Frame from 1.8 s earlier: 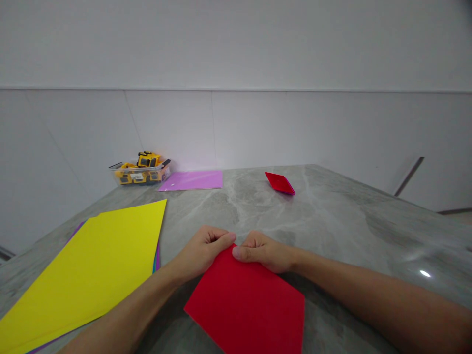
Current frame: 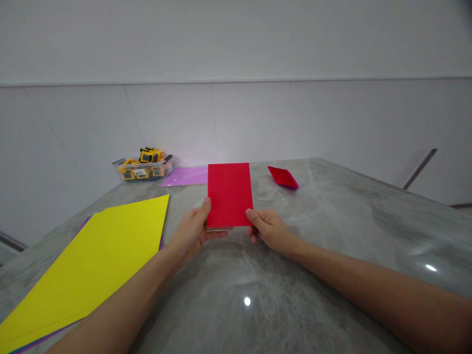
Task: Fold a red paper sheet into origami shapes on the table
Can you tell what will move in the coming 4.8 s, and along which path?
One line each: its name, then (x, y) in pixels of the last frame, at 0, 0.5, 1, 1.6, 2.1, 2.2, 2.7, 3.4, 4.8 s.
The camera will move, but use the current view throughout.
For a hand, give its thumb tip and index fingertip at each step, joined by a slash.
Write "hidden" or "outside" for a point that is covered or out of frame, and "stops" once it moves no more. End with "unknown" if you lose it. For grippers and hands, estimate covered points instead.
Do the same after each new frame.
folded red paper sheet: (229, 195) (231, 197) (226, 216) (227, 218) (237, 195) (243, 203) (250, 209) (254, 202) (246, 208)
left hand: (212, 199)/(223, 208) (235, 232)/(232, 215) (226, 212)/(226, 205) (224, 212)/(224, 205) (234, 218)/(243, 240) (239, 223)/(247, 252) (245, 234)/(253, 264) (246, 237)/(238, 257) (238, 224)/(242, 264)
right hand: (245, 210)/(250, 235) (245, 213)/(253, 239) (239, 241)/(259, 262) (237, 253)/(263, 262) (238, 232)/(251, 254) (236, 242)/(240, 261) (234, 252)/(237, 269) (237, 227)/(251, 253) (240, 228)/(250, 262)

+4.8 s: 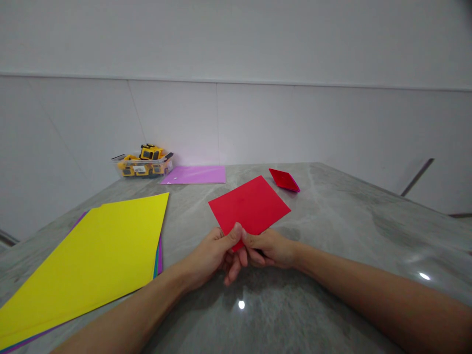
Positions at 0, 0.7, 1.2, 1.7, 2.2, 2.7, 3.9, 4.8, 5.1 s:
folded red paper sheet: (249, 208) (251, 206) (253, 205) (243, 201) (237, 201) (223, 188) (254, 195) (239, 203) (229, 200)
left hand: (240, 224)/(244, 266) (248, 230)/(236, 262) (250, 229)/(236, 260) (249, 229)/(235, 255) (244, 225)/(229, 250) (234, 214)/(217, 243) (231, 236)/(227, 251) (240, 219)/(241, 240) (233, 216)/(234, 232)
right hand: (242, 228)/(251, 264) (244, 233)/(259, 263) (244, 234)/(257, 260) (247, 220)/(265, 240) (258, 202)/(275, 220) (292, 171)/(301, 194) (250, 210)/(263, 239) (243, 219)/(251, 241) (247, 215)/(244, 230)

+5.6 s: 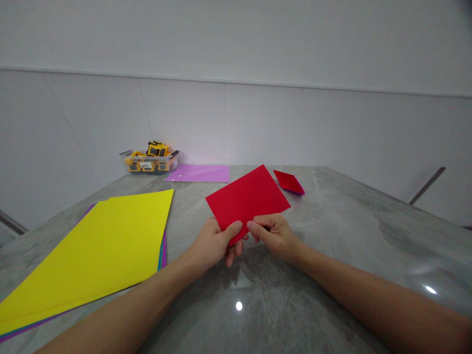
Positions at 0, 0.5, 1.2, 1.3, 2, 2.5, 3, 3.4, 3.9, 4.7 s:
folded red paper sheet: (248, 202) (233, 200) (236, 187) (231, 192) (226, 195) (227, 209) (225, 204) (230, 196) (233, 197) (230, 204)
left hand: (245, 221)/(241, 246) (238, 217)/(241, 233) (227, 203)/(230, 209) (240, 212)/(241, 227) (250, 222)/(239, 253) (254, 240)/(230, 264) (252, 232)/(230, 260) (234, 208)/(225, 243) (211, 193)/(212, 224) (201, 194)/(204, 219)
right hand: (248, 225)/(260, 243) (267, 199)/(274, 215) (253, 214)/(252, 229) (248, 219)/(248, 238) (244, 225)/(250, 258) (250, 253)/(266, 277) (251, 229)/(262, 273) (239, 231)/(258, 260) (246, 229)/(266, 255) (234, 237)/(256, 258)

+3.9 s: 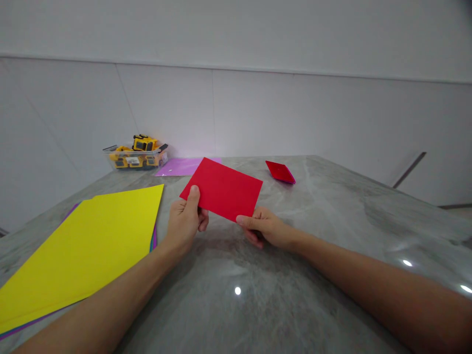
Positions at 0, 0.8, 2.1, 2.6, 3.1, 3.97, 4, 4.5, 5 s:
folded red paper sheet: (222, 190) (219, 197) (236, 232) (242, 268) (236, 278) (217, 274) (214, 271) (189, 246) (205, 261)
left hand: (199, 187)/(201, 217) (189, 188)/(194, 213) (230, 211)/(236, 219) (231, 216)/(221, 230) (225, 214)/(225, 228) (220, 196)/(218, 207) (219, 194)/(216, 205) (185, 180)/(185, 193) (206, 189)/(204, 202)
right hand: (235, 221)/(255, 244) (224, 230)/(246, 248) (250, 192)/(260, 211) (240, 203)/(250, 226) (228, 218)/(248, 234) (219, 228)/(239, 239) (218, 229)/(238, 240) (220, 272)/(235, 282) (218, 247)/(230, 257)

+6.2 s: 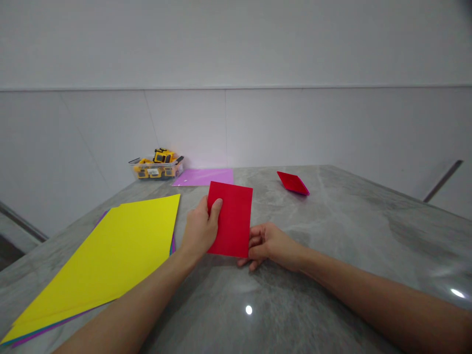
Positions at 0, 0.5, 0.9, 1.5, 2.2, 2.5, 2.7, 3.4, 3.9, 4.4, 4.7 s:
folded red paper sheet: (229, 219) (228, 219) (227, 219) (229, 221) (232, 228) (232, 228) (232, 229) (230, 230) (229, 234) (226, 235) (224, 236)
left hand: (218, 200)/(217, 207) (218, 200)/(217, 208) (218, 200)/(218, 208) (220, 200)/(221, 208) (226, 205)/(225, 215) (227, 205)/(225, 215) (228, 205)/(226, 215) (228, 206)/(226, 215) (230, 209)/(230, 217) (230, 211)/(230, 221) (230, 211)/(230, 222)
right hand: (247, 261)/(233, 248) (246, 259)/(239, 249) (248, 259)/(239, 251) (248, 257)/(239, 254) (251, 251)/(242, 249) (252, 250)/(241, 248) (253, 248)/(241, 244) (250, 237)/(247, 231) (252, 230)/(250, 226) (253, 225)/(255, 223) (255, 223)/(254, 222)

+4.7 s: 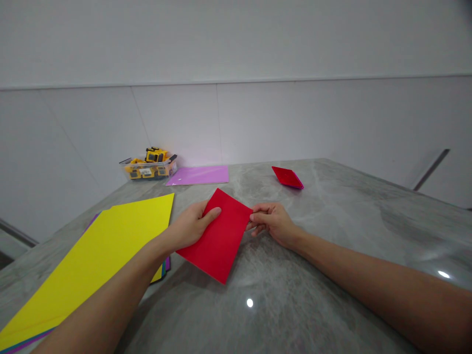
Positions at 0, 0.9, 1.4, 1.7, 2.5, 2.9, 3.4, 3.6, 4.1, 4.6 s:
folded red paper sheet: (218, 234) (230, 257) (240, 242) (250, 243) (257, 256) (258, 255) (258, 259) (259, 260) (256, 260) (253, 259)
left hand: (224, 208)/(224, 220) (223, 207)/(239, 222) (238, 221)/(236, 220) (241, 225)/(242, 221) (234, 239)/(230, 233) (241, 248)/(238, 241) (235, 257)/(231, 244) (236, 259)/(232, 245) (234, 234)/(230, 233) (226, 225)/(228, 233)
right hand: (249, 219)/(248, 218) (245, 223)/(238, 211) (259, 212)/(255, 210) (249, 218)/(248, 211) (251, 231)/(252, 226) (254, 231)/(254, 231) (255, 231)/(250, 232) (254, 236)/(244, 231) (254, 234)/(240, 222) (256, 233)/(240, 220)

